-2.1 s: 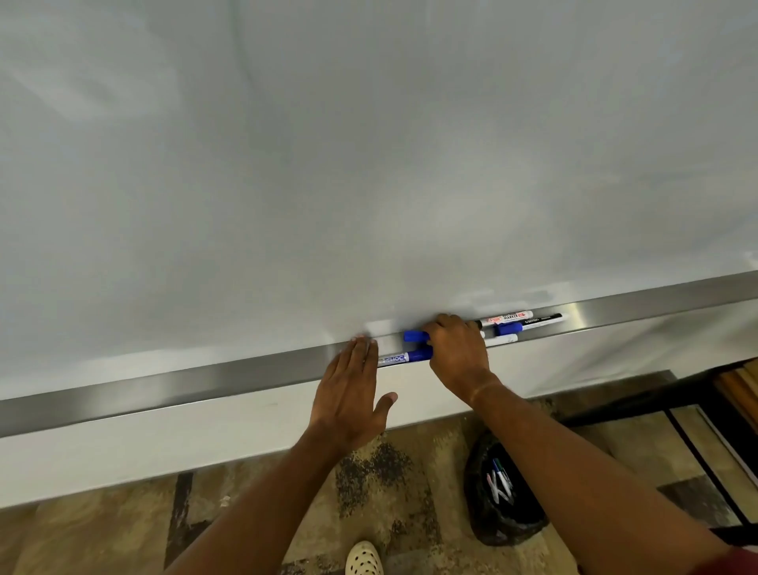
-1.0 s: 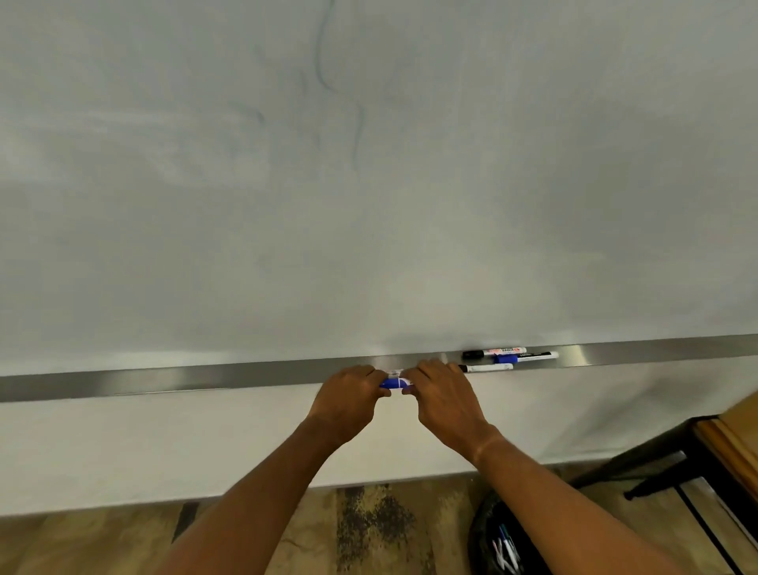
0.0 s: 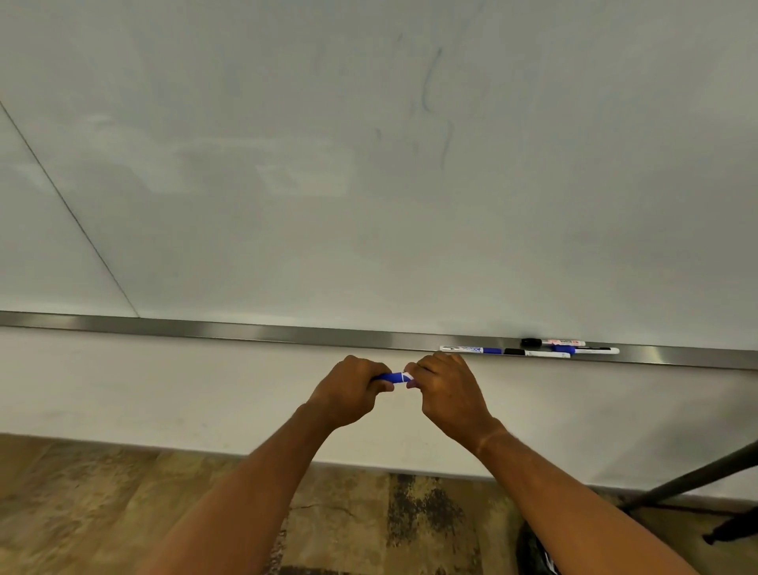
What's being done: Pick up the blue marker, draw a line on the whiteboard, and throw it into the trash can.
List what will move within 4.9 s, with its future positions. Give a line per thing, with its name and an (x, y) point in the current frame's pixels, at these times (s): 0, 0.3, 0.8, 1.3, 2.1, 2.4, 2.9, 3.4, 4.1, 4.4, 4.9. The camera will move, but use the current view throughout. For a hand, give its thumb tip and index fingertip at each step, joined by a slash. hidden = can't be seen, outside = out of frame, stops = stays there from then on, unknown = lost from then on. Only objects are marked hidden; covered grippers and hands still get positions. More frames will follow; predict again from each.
blue marker with white barrel: (409, 377) (367, 377) (313, 373) (306, 368) (342, 340) (347, 333) (380, 321) (354, 296) (325, 187) (299, 89) (293, 91)
blue marker cap: (392, 377) (349, 375) (298, 372) (292, 368) (327, 339) (331, 333) (280, 316) (295, 289) (273, 212) (260, 176) (253, 179)
left hand: (389, 378)/(390, 376) (346, 374)/(349, 368) (295, 372)/(302, 365) (286, 368)/(294, 360) (323, 339)/(327, 340) (327, 332)/(330, 329) (270, 322)/(280, 323) (291, 301)/(290, 287) (270, 224)/(266, 205) (256, 188)/(250, 169) (252, 194)/(244, 173)
right hand: (416, 388)/(409, 376) (374, 391)/(366, 375) (318, 388)/(312, 373) (311, 382)/(305, 367) (352, 348)/(342, 339) (354, 336)/(347, 332) (388, 337)/(379, 328) (354, 303)/(357, 295) (320, 191)/(324, 183) (290, 89)/(299, 77) (288, 90)/(291, 89)

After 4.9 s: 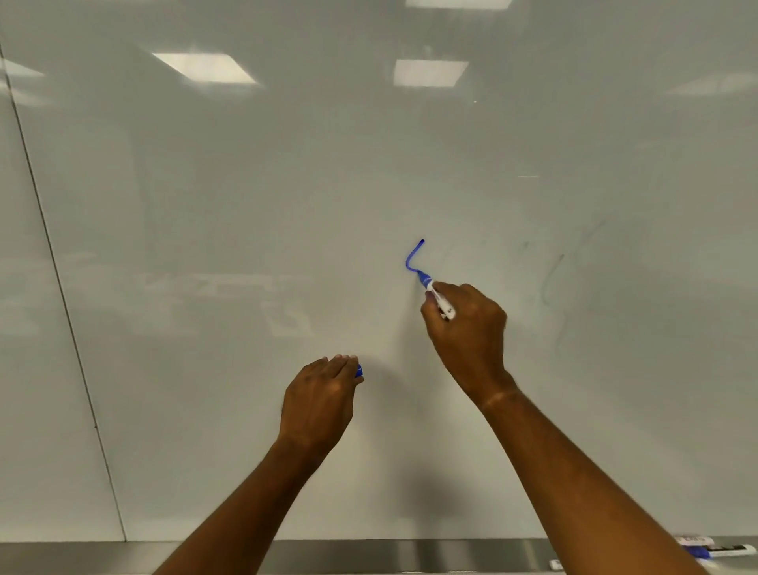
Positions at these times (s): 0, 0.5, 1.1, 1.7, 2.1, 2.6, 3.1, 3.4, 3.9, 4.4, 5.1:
blue marker with white barrel: (437, 295) (433, 321) (401, 368) (463, 335) (468, 412) (444, 493) (439, 543) (434, 564) outside outside outside
blue marker cap: (358, 372) (357, 380) (349, 385) (366, 392) (378, 432) (383, 503) (395, 544) (404, 565) (424, 574) outside outside
left hand: (354, 389)/(350, 367) (351, 401)/(348, 378) (345, 410)/(342, 387) (362, 413)/(359, 393) (377, 457)/(376, 433) (388, 503)/(386, 486) (398, 547)/(398, 532) (407, 567)/(405, 558) outside outside outside
right hand: (433, 294)/(433, 293) (425, 320)/(429, 312) (392, 369)/(394, 368) (464, 332)/(462, 329) (469, 417)/(468, 400) (460, 504)/(448, 486) (459, 551)/(443, 535) (450, 570)/(435, 552) (441, 560)/(427, 545) (536, 572)/(539, 555) outside

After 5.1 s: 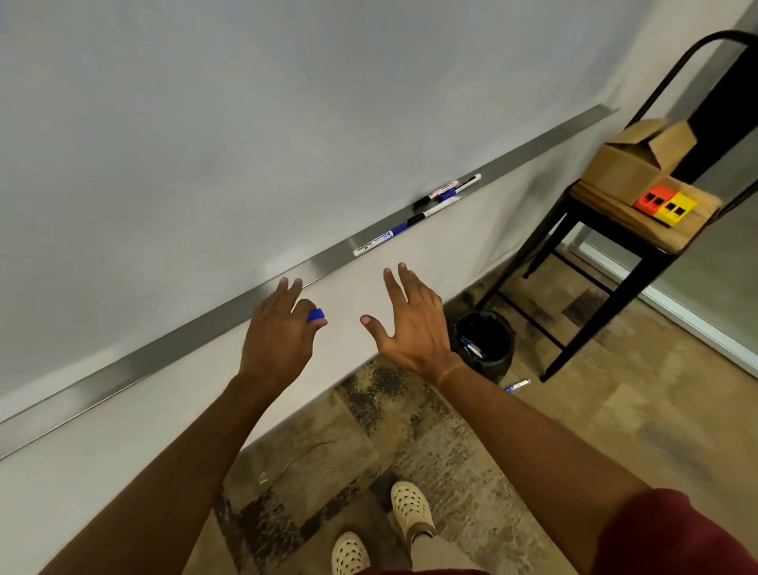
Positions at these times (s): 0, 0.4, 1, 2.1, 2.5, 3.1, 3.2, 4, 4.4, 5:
blue marker with white barrel: (518, 385) (518, 385) (518, 385) (518, 385) (518, 385) (517, 386) (513, 387) (536, 357) (554, 320) (568, 250)
blue marker cap: (315, 315) (372, 330) (529, 334) (507, 370) (494, 376) (498, 372) (498, 372) (510, 355) (522, 321) (527, 251)
left hand: (318, 323)/(305, 314) (373, 336)/(363, 322) (531, 337)/(521, 325) (509, 371)/(502, 368) (495, 376)/(490, 374) (499, 373)/(494, 370) (498, 374)/(494, 369) (500, 363)/(506, 348) (511, 329)/(520, 312) (520, 265)/(522, 245)
right hand: (365, 313)/(389, 267) (403, 341)/(439, 294) (555, 353)/(586, 319) (535, 378)/(550, 359) (518, 392)/(526, 371) (512, 391)/(513, 385) (512, 391)/(514, 388) (543, 367)/(541, 358) (560, 330)/(559, 315) (583, 263)/(577, 241)

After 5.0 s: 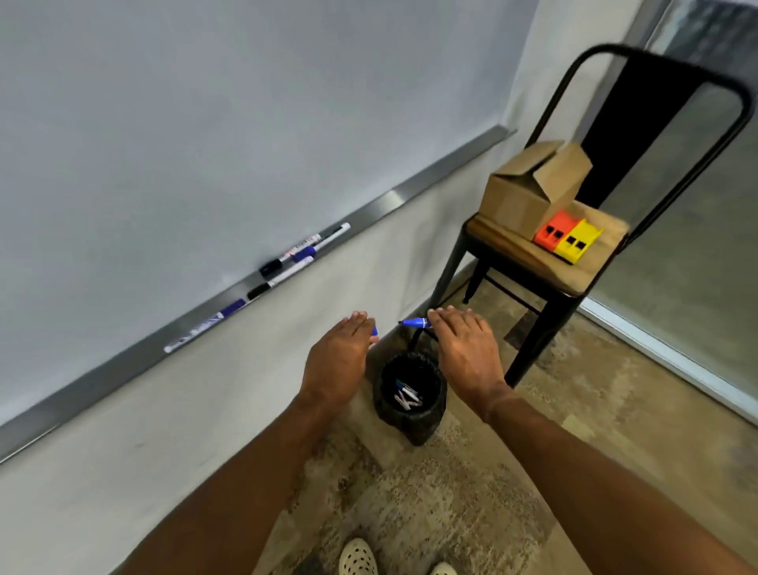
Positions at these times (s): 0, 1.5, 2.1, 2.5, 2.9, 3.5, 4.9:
blue marker with white barrel: (426, 324) outside outside outside outside outside outside
blue marker cap: (374, 331) outside outside outside outside outside outside
left hand: (366, 349)/(367, 325) outside outside outside outside outside outside
right hand: (446, 339)/(436, 311) outside outside outside outside outside outside

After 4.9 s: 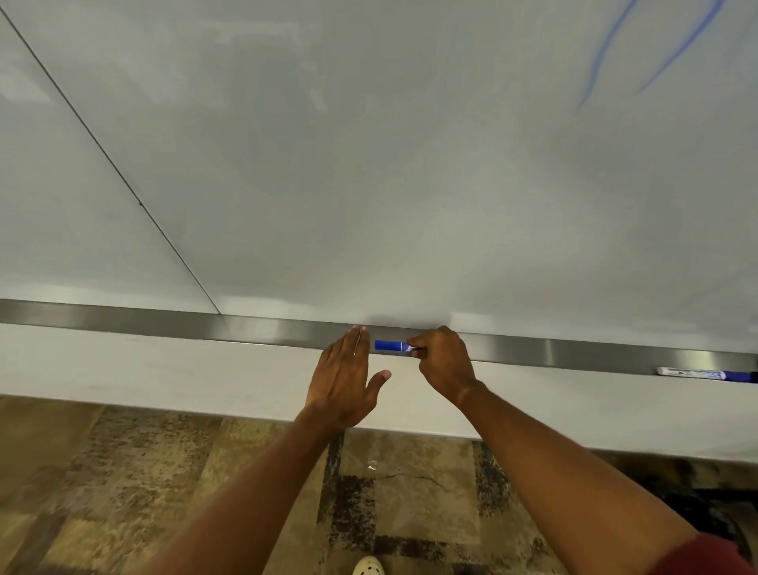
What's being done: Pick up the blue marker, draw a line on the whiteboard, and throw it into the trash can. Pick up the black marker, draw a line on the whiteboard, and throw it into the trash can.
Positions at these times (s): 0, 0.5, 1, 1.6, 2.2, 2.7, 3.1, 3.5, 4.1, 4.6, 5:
black marker with white barrel: outside outside outside outside outside outside outside outside outside outside (726, 399)
black marker cap: outside outside outside outside outside outside outside outside outside (752, 377) (701, 393)
left hand: (387, 365)/(363, 322) (387, 368)/(364, 327) (393, 366)/(371, 326) (455, 377)/(433, 313) (619, 430)/(613, 346) outside outside outside/(745, 351) outside/(739, 348) outside (711, 398)/(708, 385)
right hand: (416, 352)/(410, 340) (413, 353)/(405, 343) (409, 350)/(408, 343) (457, 367)/(497, 319) (644, 423)/(707, 382) outside outside outside outside outside (724, 411)/(725, 390)

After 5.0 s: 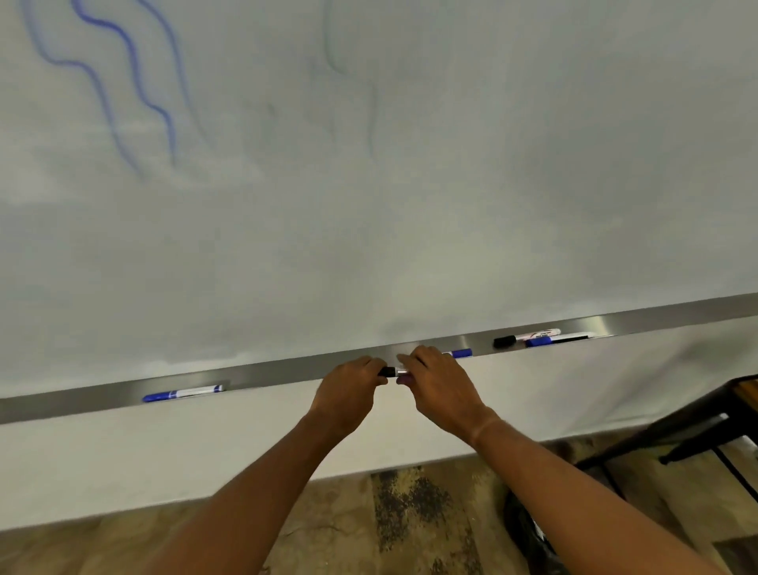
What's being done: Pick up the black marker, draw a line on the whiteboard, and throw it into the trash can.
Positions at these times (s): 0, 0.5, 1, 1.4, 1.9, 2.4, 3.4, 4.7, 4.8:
black marker with white barrel: (402, 372) (315, 406) (209, 443) (200, 441) (218, 435) (227, 430) (246, 375) (33, 164) (72, 180)
black marker cap: (387, 372) (299, 408) (193, 444) (185, 441) (203, 435) (213, 433) (174, 378) (64, 255) (66, 256)
left hand: (381, 374)/(386, 364) (290, 410)/(298, 407) (181, 449)/(196, 438) (169, 447)/(183, 435) (187, 450)/(193, 438) (194, 454)/(197, 442) (147, 404)/(159, 372) (51, 286)/(30, 251) (53, 287)/(34, 253)
right hand: (402, 382)/(402, 365) (321, 413)/(316, 406) (215, 451)/(209, 443) (209, 453)/(198, 446) (227, 443)/(217, 437) (236, 437)/(230, 430) (263, 392)/(247, 360) (18, 152)/(17, 139) (52, 181)/(52, 167)

